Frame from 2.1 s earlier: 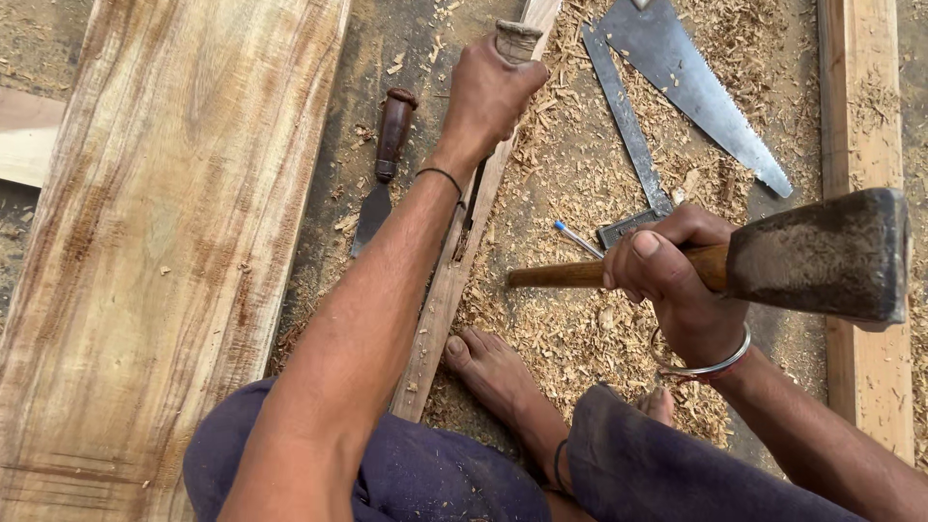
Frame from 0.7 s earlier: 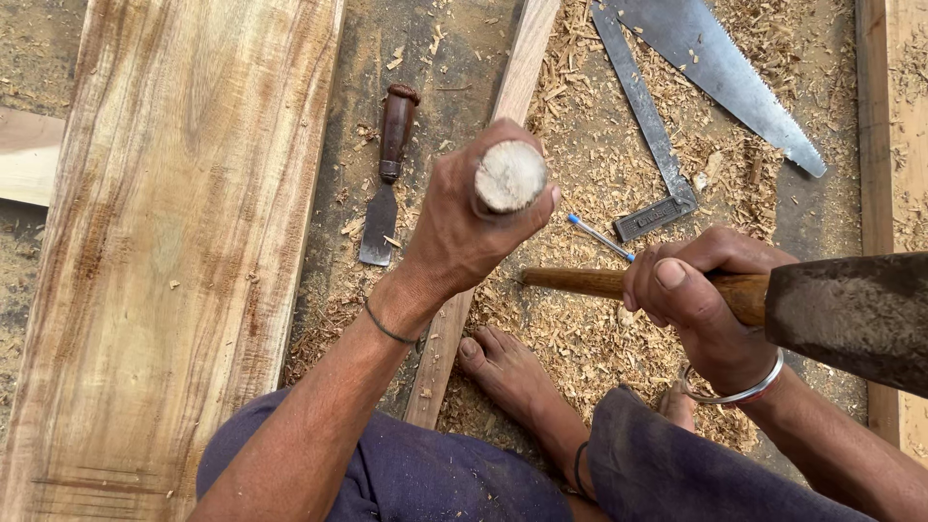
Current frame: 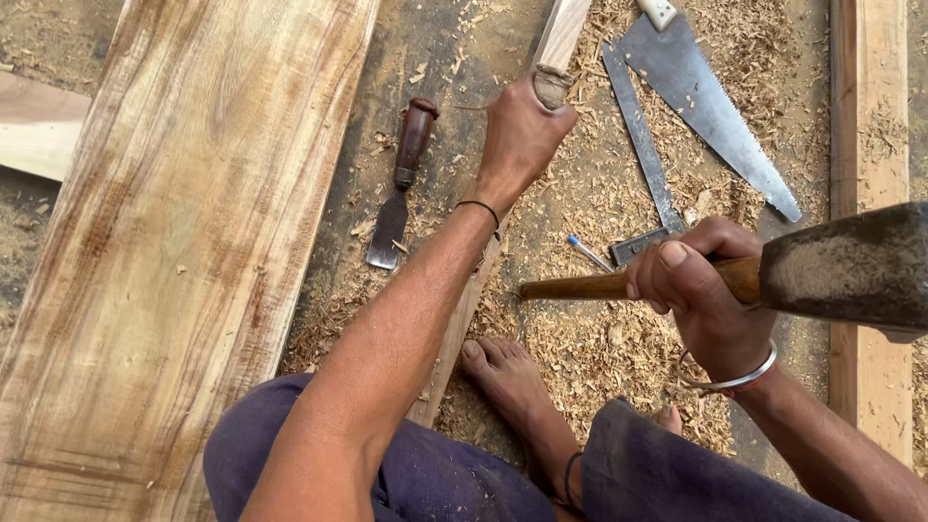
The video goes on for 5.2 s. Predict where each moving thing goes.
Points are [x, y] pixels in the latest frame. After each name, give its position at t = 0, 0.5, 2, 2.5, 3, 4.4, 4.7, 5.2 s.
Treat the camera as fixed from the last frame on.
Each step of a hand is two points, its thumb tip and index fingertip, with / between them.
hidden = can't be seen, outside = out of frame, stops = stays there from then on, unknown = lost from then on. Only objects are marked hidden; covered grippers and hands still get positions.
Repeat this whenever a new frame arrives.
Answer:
chisel with worn pale wooden handle: [550, 88] [544, 93] [533, 105] [532, 124] [541, 93] [539, 88] [540, 96] [540, 98]
adze hammer with wooden handle: [740, 278] [722, 281] [707, 283] [691, 288] [704, 272] [734, 129] [738, 148] [751, 134]
left hand: [566, 104]/[559, 104] [565, 100]/[551, 101] [578, 133]/[562, 107] [556, 135]/[555, 109] [566, 118]/[555, 91] [564, 95]/[553, 94] [564, 114]/[553, 102] [566, 107]/[549, 100]
right hand: [677, 249]/[684, 282] [664, 252]/[675, 286] [687, 251]/[693, 280] [696, 263]/[702, 282] [679, 245]/[686, 275] [699, 85]/[715, 117] [707, 33]/[722, 79] [679, 23]/[681, 57]

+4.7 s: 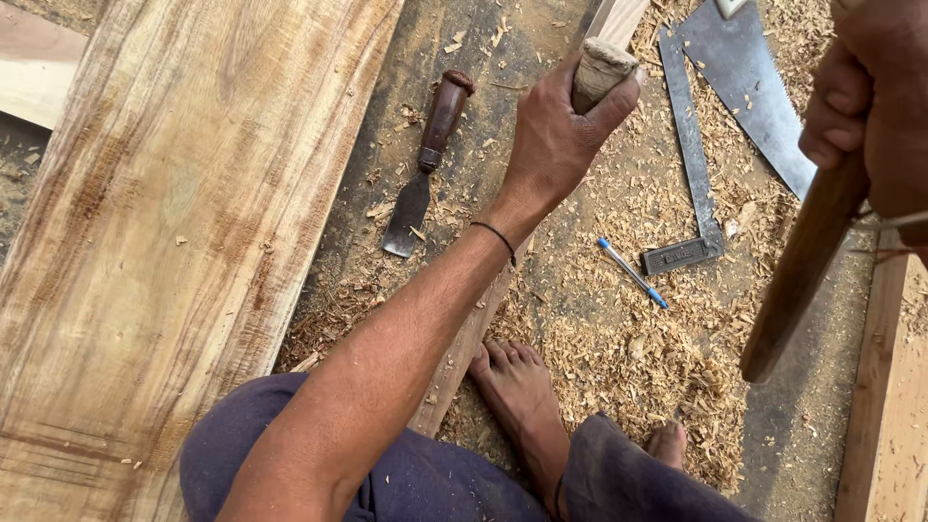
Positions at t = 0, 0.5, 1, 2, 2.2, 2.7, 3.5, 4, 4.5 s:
chisel with worn pale wooden handle: [600, 77] [596, 79] [581, 102] [585, 105] [584, 93] [571, 103] [587, 123] [635, 205] [620, 187]
adze hammer with wooden handle: [848, 167] [876, 153] [754, 170] [823, 236] [826, 255] [809, 238] [820, 288] [800, 294] [763, 240]
left hand: [631, 103]/[610, 86] [629, 94]/[605, 83] [629, 124]/[601, 137] [613, 125]/[599, 130] [594, 119]/[594, 126] [597, 120]/[587, 124] [636, 166]/[608, 174] [664, 236]/[652, 202] [653, 223]/[638, 201]
right hand: [836, 15]/[845, 78] outside/[798, 43] [702, 128]/[713, 160] [799, 204]/[801, 225] [806, 199]/[810, 235] [760, 193]/[762, 220] [791, 244]/[789, 272] [769, 262]/[765, 284] [756, 228]/[776, 237]

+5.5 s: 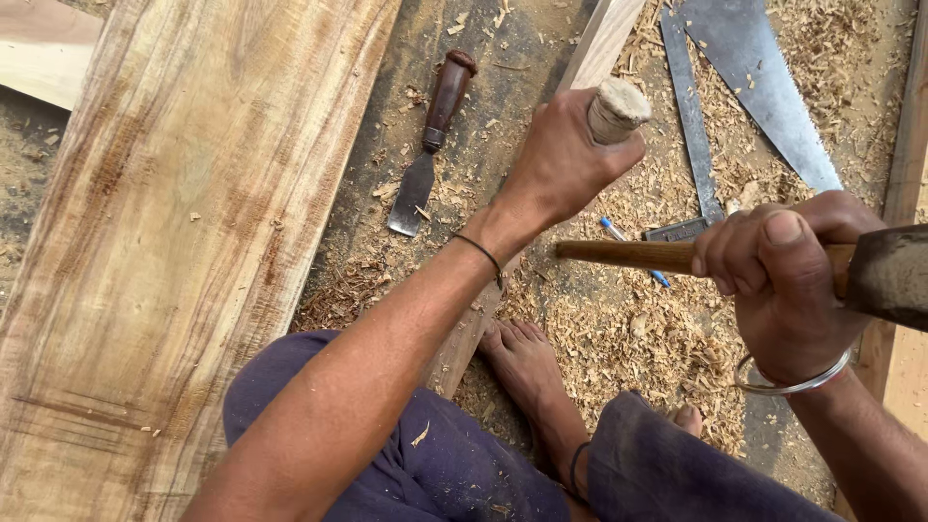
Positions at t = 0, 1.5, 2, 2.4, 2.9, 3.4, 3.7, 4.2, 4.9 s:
chisel with worn pale wooden handle: [613, 115] [613, 103] [611, 105] [614, 110] [602, 114] [597, 122] [572, 120] [502, 198] [541, 211]
adze hammer with wooden handle: [805, 268] [756, 172] [832, 179] [750, 165] [716, 164] [704, 164] [778, 213] [778, 325] [773, 308]
left hand: [644, 143]/[627, 146] [655, 146]/[626, 124] [642, 124]/[625, 113] [650, 136]/[630, 131] [634, 137]/[611, 134] [629, 146]/[605, 150] [623, 149]/[601, 160] [566, 212]/[545, 240] [602, 236]/[579, 235]
right hand: [782, 215]/[777, 247] [704, 159]/[727, 188] [830, 48]/[832, 110] [728, 154]/[742, 186] [688, 164]/[709, 194] [667, 168]/[699, 200] [719, 189]/[718, 225] [743, 284]/[745, 315] [744, 262]/[743, 300]

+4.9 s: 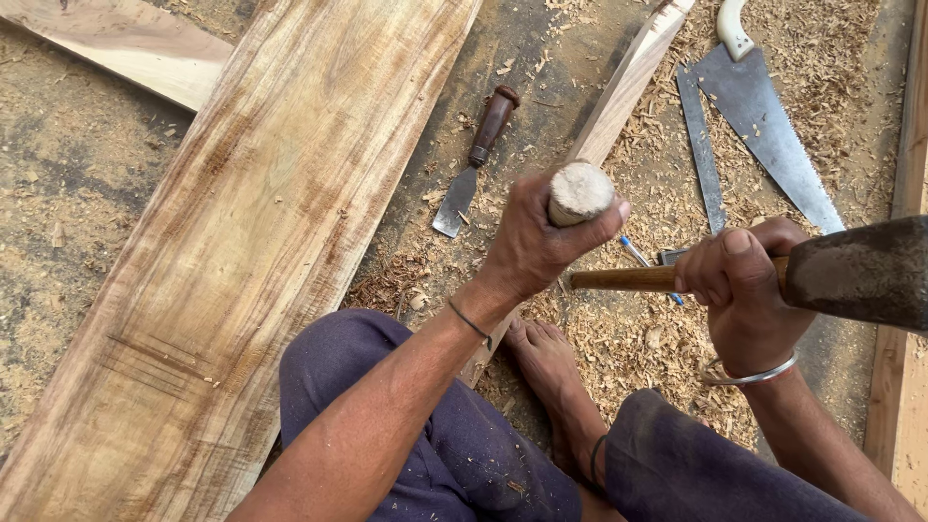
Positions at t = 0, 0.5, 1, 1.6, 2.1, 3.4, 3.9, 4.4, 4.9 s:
chisel with worn pale wooden handle: [577, 196] [563, 189] [576, 249] [576, 259] [601, 315] [602, 274] [578, 282] [521, 398] [550, 189]
adze hammer with wooden handle: [768, 278] [752, 297] [915, 298] [864, 231] [786, 296] [881, 290] [734, 270] [780, 304] [811, 304]
left hand: [626, 214]/[606, 219] [611, 204]/[601, 201] [615, 261]/[596, 261] [612, 285]/[594, 267] [644, 319]/[629, 303] [622, 311]/[618, 285] [601, 312]/[594, 292] [580, 402]/[579, 390] [607, 211]/[579, 216]
right hand: [743, 239]/[744, 276] [717, 275]/[715, 298] [891, 236]/[843, 290] [575, 321]/[578, 313] [733, 256]/[738, 294] [753, 291]/[751, 258] [678, 290]/[693, 271] [713, 279]/[724, 304] [758, 270]/[768, 305]

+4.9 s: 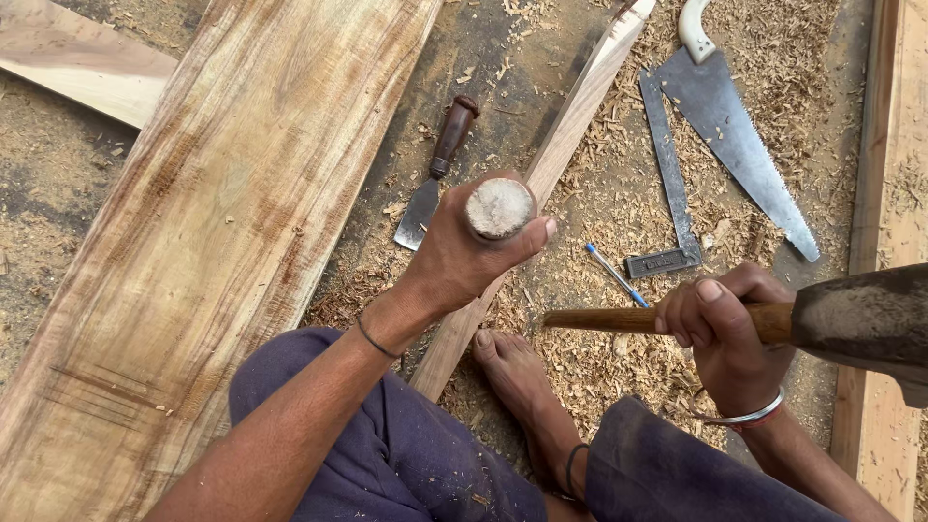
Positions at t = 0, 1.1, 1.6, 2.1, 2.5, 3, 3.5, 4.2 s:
chisel with worn pale wooden handle: [497, 212] [563, 145] [569, 139] [550, 128] [558, 138] [569, 149] [580, 167] [587, 174]
adze hammer with wooden handle: [761, 323] [752, 302] [745, 316] [746, 312] [740, 303] [733, 291] [755, 259] [766, 256]
left hand: [555, 234]/[529, 238] [572, 158]/[562, 144] [582, 164]/[574, 169] [586, 146]/[572, 141] [591, 152]/[581, 140] [594, 175]/[586, 169] [598, 190]/[589, 179] [604, 184]/[592, 178]
right hand: [710, 289]/[721, 324] [697, 268]/[706, 306] [694, 285]/[702, 322] [695, 275]/[707, 312] [696, 270]/[703, 307] [683, 256]/[694, 294] [792, 171]/[788, 227] [761, 185]/[766, 224]

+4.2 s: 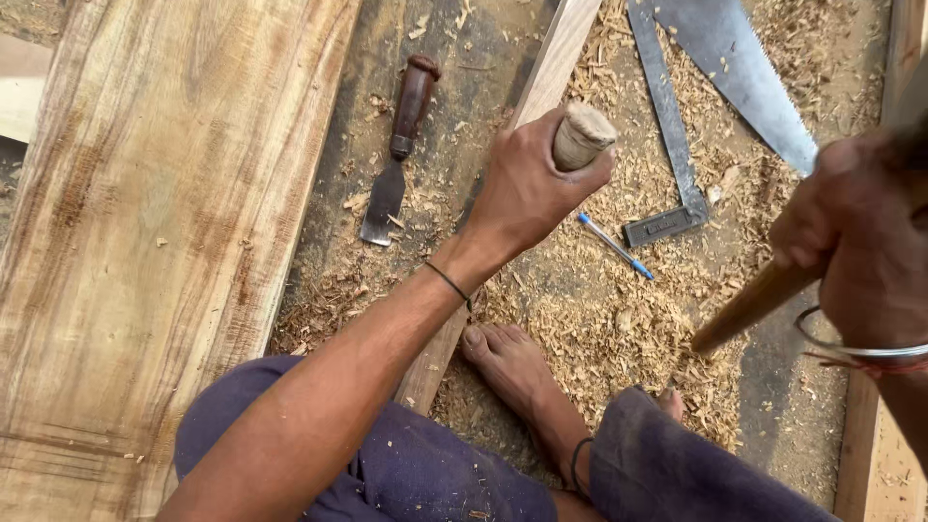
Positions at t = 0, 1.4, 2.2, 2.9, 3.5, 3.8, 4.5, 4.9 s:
chisel with worn pale wooden handle: [580, 139] [562, 119] [556, 132] [553, 119] [541, 115] [538, 111] [540, 120] [529, 112]
adze hammer with wooden handle: [826, 246] [727, 142] [756, 100] [759, 210] [652, 140] [693, 110] [677, 114] [683, 167]
left hand: [602, 151]/[586, 142] [599, 134]/[581, 138] [595, 141]/[571, 154] [590, 142]/[575, 125] [572, 128]/[559, 127] [566, 122]/[561, 127] [570, 133]/[552, 149] [565, 130]/[553, 148]
right hand: [822, 150]/[825, 202] [680, 140]/[696, 169] [696, 79]/[708, 117] [718, 97]/[742, 156] [642, 143]/[671, 175] [642, 96]/[660, 137] [623, 107]/[643, 142] [634, 160]/[644, 195]

